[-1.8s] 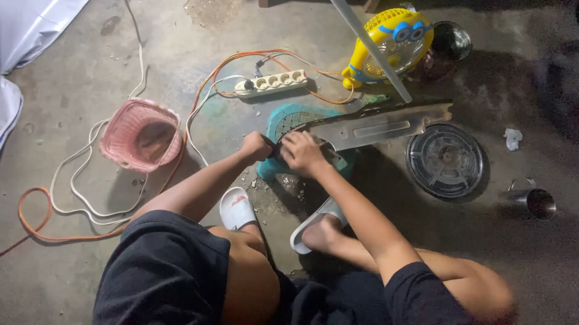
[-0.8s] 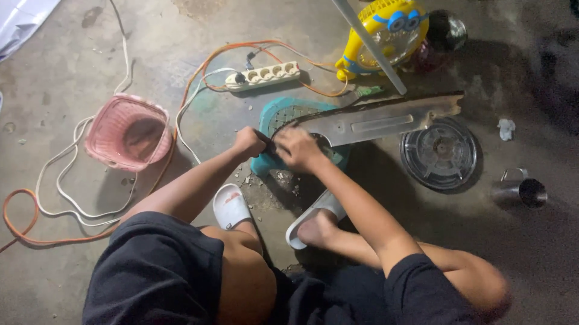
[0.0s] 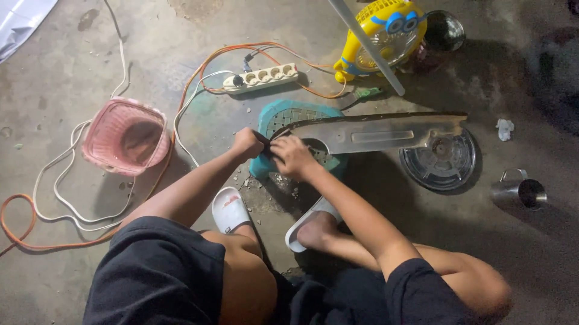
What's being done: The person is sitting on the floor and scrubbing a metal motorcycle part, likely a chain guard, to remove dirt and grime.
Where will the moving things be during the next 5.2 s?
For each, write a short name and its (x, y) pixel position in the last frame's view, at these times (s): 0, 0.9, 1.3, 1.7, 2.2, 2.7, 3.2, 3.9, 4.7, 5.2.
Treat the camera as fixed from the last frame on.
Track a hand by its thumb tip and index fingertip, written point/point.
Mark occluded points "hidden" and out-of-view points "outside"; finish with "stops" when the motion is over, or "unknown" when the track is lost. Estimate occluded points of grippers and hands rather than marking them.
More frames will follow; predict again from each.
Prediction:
right hand: (273, 158)/(270, 149) (276, 156)/(272, 144) (271, 158)/(268, 150) (273, 149)/(271, 142) (271, 152)/(269, 147) (270, 155)/(269, 149) (277, 153)/(271, 148) (284, 151)/(272, 143) (282, 153)/(270, 146) (278, 157)/(268, 148)

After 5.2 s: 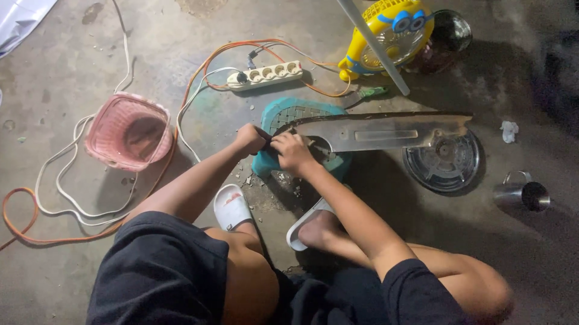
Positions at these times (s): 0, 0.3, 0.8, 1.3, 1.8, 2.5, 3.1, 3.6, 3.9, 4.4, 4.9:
metal chain guard: (366, 132) (365, 130) (366, 133) (364, 132) (363, 125) (361, 127) (361, 121) (360, 128) (361, 129) (360, 130) (366, 125)
left hand: (261, 142)/(270, 138) (263, 143)/(269, 138) (266, 143)/(271, 137) (266, 144)/(268, 137) (265, 144)/(267, 138) (265, 142)/(269, 136) (261, 138)/(269, 136) (262, 142)/(269, 136) (264, 143)/(268, 138) (264, 143)/(268, 137) (273, 146)/(274, 137)
right hand: (280, 155)/(270, 146) (288, 151)/(273, 143) (290, 146)/(276, 136) (285, 142)/(281, 130) (280, 148)/(277, 136) (278, 157)/(276, 138) (279, 175)/(273, 141) (286, 152)/(279, 133) (267, 155)/(274, 137) (274, 149)/(278, 136) (264, 160)/(276, 144)

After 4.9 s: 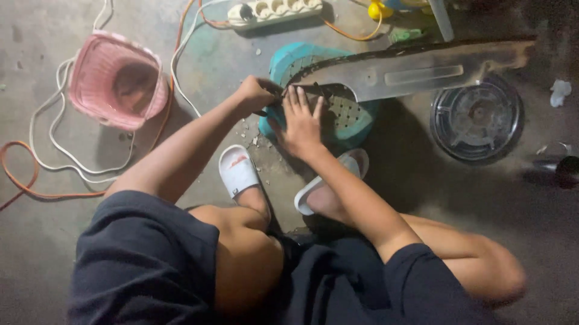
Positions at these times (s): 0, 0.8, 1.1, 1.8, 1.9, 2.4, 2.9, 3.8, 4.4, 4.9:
metal chain guard: (394, 74) (387, 72) (387, 70) (384, 71) (385, 71) (386, 74) (383, 72) (378, 61) (377, 68) (383, 75)
dark piece of sandpaper: (311, 93) (313, 87) (311, 98) (313, 98) (313, 98) (321, 91) (313, 102) (317, 102) (312, 103) (317, 113)
left hand: (279, 99)/(281, 87) (279, 102)/(278, 92) (282, 104)/(278, 93) (279, 104)/(278, 94) (277, 103)/(277, 93) (279, 104)/(279, 95) (275, 101)/(278, 95) (275, 110)/(276, 102) (273, 112)/(274, 106) (284, 118)/(280, 112)
right hand: (269, 118)/(283, 96) (287, 107)/(288, 87) (290, 117)/(284, 99) (275, 125)/(285, 94) (276, 129)/(283, 93) (278, 111)/(290, 86) (282, 125)/(283, 94) (274, 118)/(283, 97) (268, 122)/(278, 102) (277, 132)/(287, 109)

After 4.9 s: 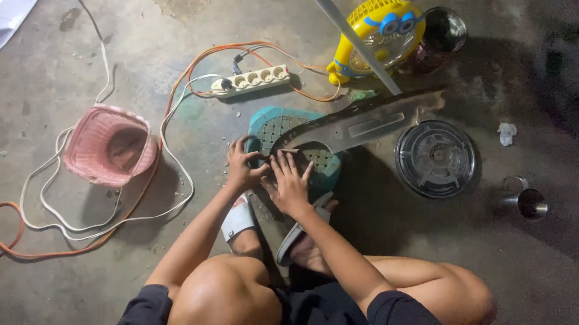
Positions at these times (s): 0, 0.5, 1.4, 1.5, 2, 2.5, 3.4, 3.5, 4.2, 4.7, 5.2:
metal chain guard: (353, 125) (362, 141) (367, 123) (366, 125) (367, 126) (367, 123) (367, 128) (363, 119) stops
dark piece of sandpaper: (298, 160) (310, 156) (315, 149) (317, 149) (316, 150) (311, 158) (316, 147) (311, 154) (315, 150) (316, 149) (317, 143)
left hand: (268, 165)/(264, 159) (282, 160)/(280, 159) stops
right hand: (261, 179)/(271, 157) (278, 171)/(285, 156) (278, 163)/(288, 147) (280, 159)/(292, 144) (277, 163)/(290, 146) (272, 171)/(286, 156) (281, 158)/(291, 148) (273, 174)/(287, 154) (276, 163)/(290, 147) (276, 161)/(290, 146) (279, 155)/(293, 141)

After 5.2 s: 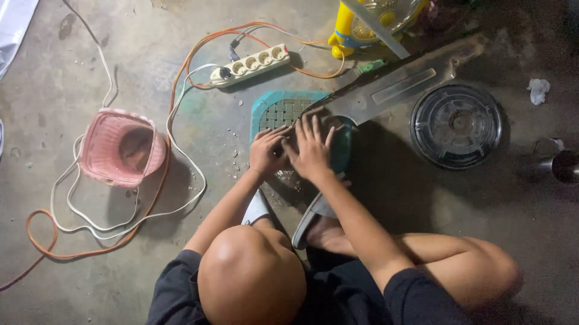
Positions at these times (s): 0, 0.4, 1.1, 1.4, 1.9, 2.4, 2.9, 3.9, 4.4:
dark piece of sandpaper: (322, 122) (322, 119) (322, 124) (322, 125) (326, 117) (318, 129) (324, 123) (321, 123) (320, 135)
right hand: (281, 140)/(297, 122) (280, 139)/(297, 120) (280, 147)/(292, 127) (279, 150)/(290, 129) (286, 138)/(297, 117) (278, 154)/(290, 134) (287, 149)/(296, 124) (284, 151)/(293, 128) (281, 162)/(292, 139)

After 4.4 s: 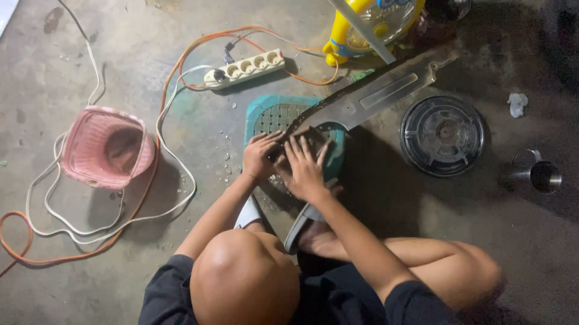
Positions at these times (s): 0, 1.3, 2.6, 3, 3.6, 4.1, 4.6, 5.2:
dark piece of sandpaper: (313, 140) (315, 138) (315, 139) (316, 143) (320, 131) (324, 121) (315, 129) (321, 124)
right hand: (275, 166)/(285, 144) (277, 168)/(285, 143) (276, 164)/(285, 142) (274, 171)/(286, 146) (280, 154)/(290, 133) (289, 148)/(297, 126) (279, 163)/(289, 135) (283, 154)/(293, 129)

